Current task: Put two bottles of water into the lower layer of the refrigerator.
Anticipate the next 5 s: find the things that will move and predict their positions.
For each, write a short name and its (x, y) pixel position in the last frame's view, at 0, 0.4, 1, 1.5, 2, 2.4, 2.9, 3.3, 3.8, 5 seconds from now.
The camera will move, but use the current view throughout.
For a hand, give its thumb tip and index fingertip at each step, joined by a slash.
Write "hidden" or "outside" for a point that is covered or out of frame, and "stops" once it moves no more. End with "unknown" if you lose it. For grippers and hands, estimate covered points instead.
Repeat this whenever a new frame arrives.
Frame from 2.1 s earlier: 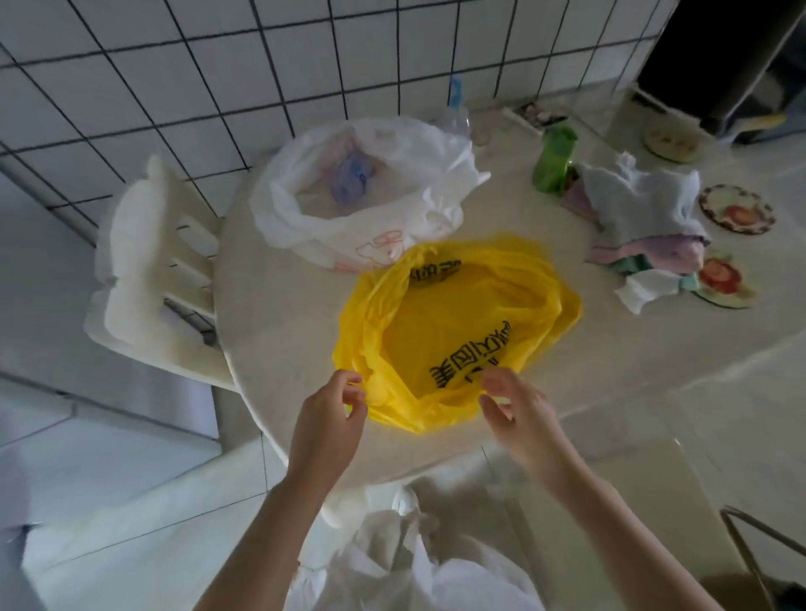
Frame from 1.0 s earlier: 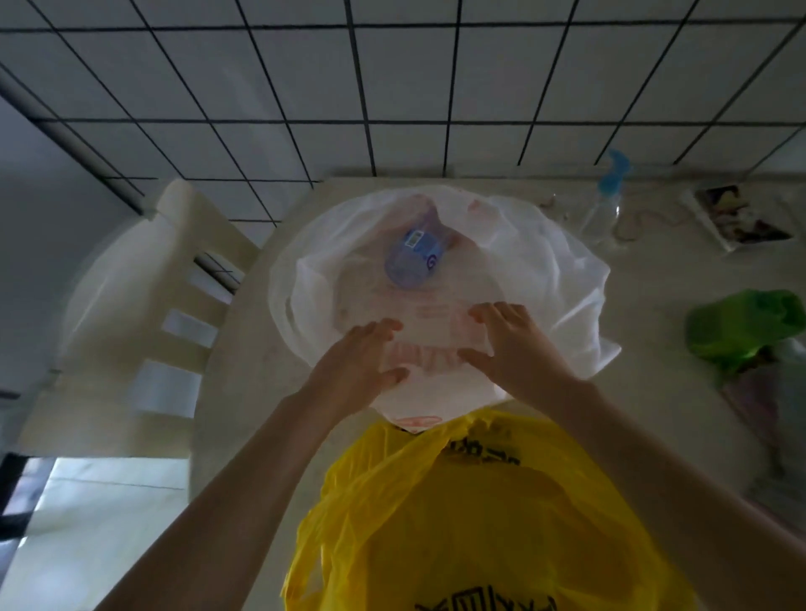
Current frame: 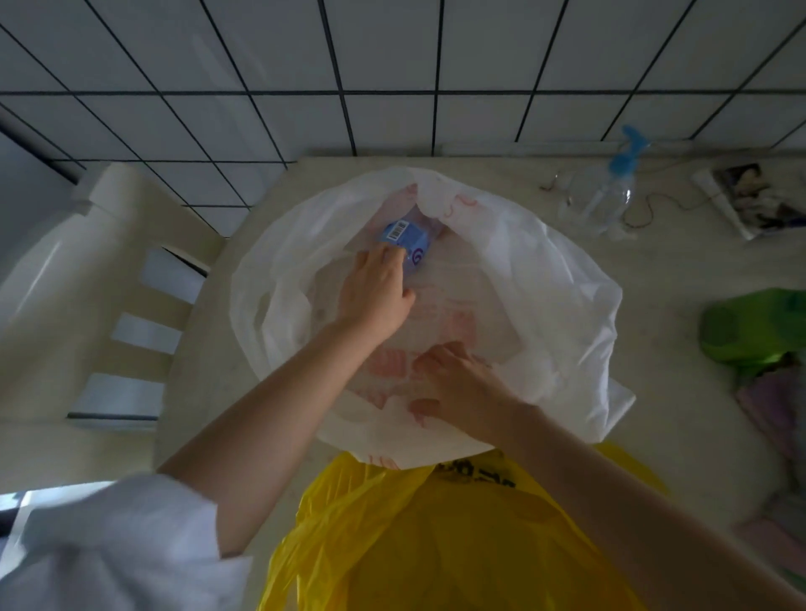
blue-capped water bottle: (405, 241) (408, 243) (383, 335) (388, 329) (361, 314) (295, 468) outside outside outside outside
white-capped clear water bottle: hidden hidden (442, 328) (446, 333) (449, 318) (430, 570) outside outside outside outside
left hand: (407, 288)/(400, 255) (411, 271)/(382, 236) (395, 394)/(351, 333) (406, 360)/(356, 313) (387, 342)/(341, 315) (317, 594)/(272, 508) outside outside outside outside
right hand: (411, 405)/(418, 365) (425, 401)/(419, 377) (461, 393)/(420, 369) (412, 341)/(468, 316) (417, 342)/(471, 289) (368, 610)/(479, 506) outside outside outside outside

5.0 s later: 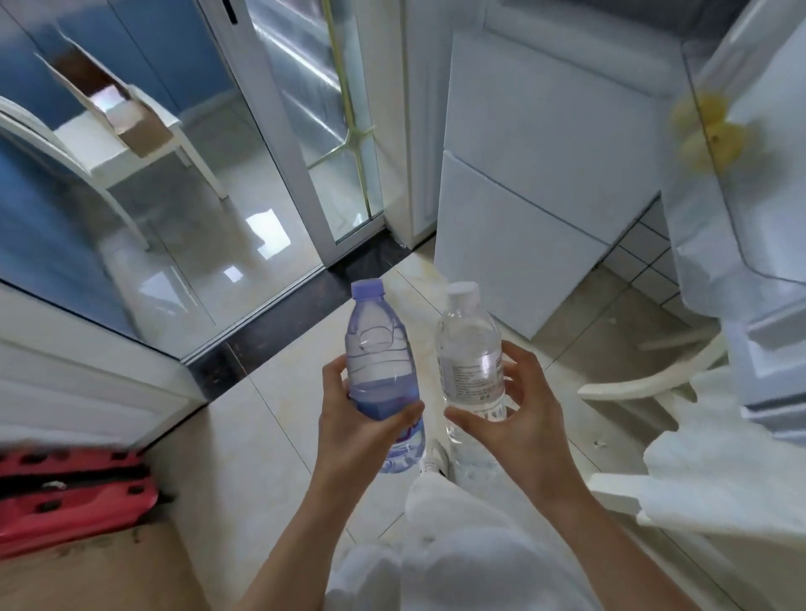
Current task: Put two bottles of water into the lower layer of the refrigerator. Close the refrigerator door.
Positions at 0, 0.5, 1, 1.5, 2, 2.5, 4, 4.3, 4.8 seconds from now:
blue-capped water bottle: (383, 375) (413, 156) outside outside outside outside outside stops
white-capped clear water bottle: (471, 378) (477, 158) outside outside outside outside outside stops
left hand: (426, 407)/(367, 355) (438, 190)/(406, 143) (480, 22)/outside outside outside outside outside (524, 51)/(540, 38) (577, 206)/(590, 200)
right hand: (443, 417)/(487, 342) (449, 186)/(496, 134) (489, 24)/outside outside outside outside outside (569, 40)/(596, 26) (633, 183)/(658, 166)

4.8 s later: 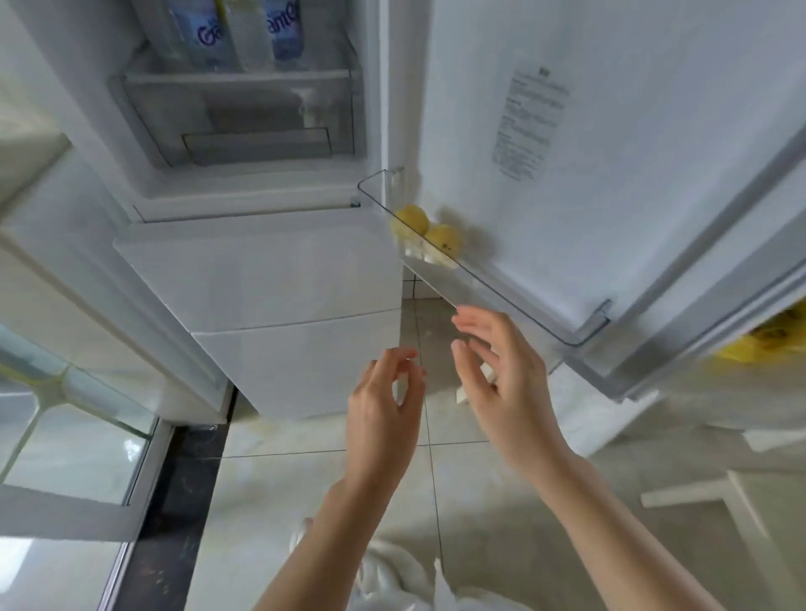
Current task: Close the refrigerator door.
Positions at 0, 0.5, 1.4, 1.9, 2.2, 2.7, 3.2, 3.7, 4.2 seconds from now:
white refrigerator door: (592, 170) (592, 170) (548, 122) (471, 136) (395, 131) (301, 73) (283, 60) (271, 35) (286, 64)
left hand: (414, 368)/(419, 355) (656, 373)/(643, 347) (755, 369)/(745, 278) (588, 440)/(523, 361) (397, 456)/(326, 372) (16, 365)/(21, 292) outside outside outside
right hand: (457, 342)/(458, 315) (788, 370)/(771, 338) outside (727, 363)/(681, 269) (442, 400)/(469, 262) outside/(51, 209) outside (66, 125)/outside (101, 100)/(20, 30)

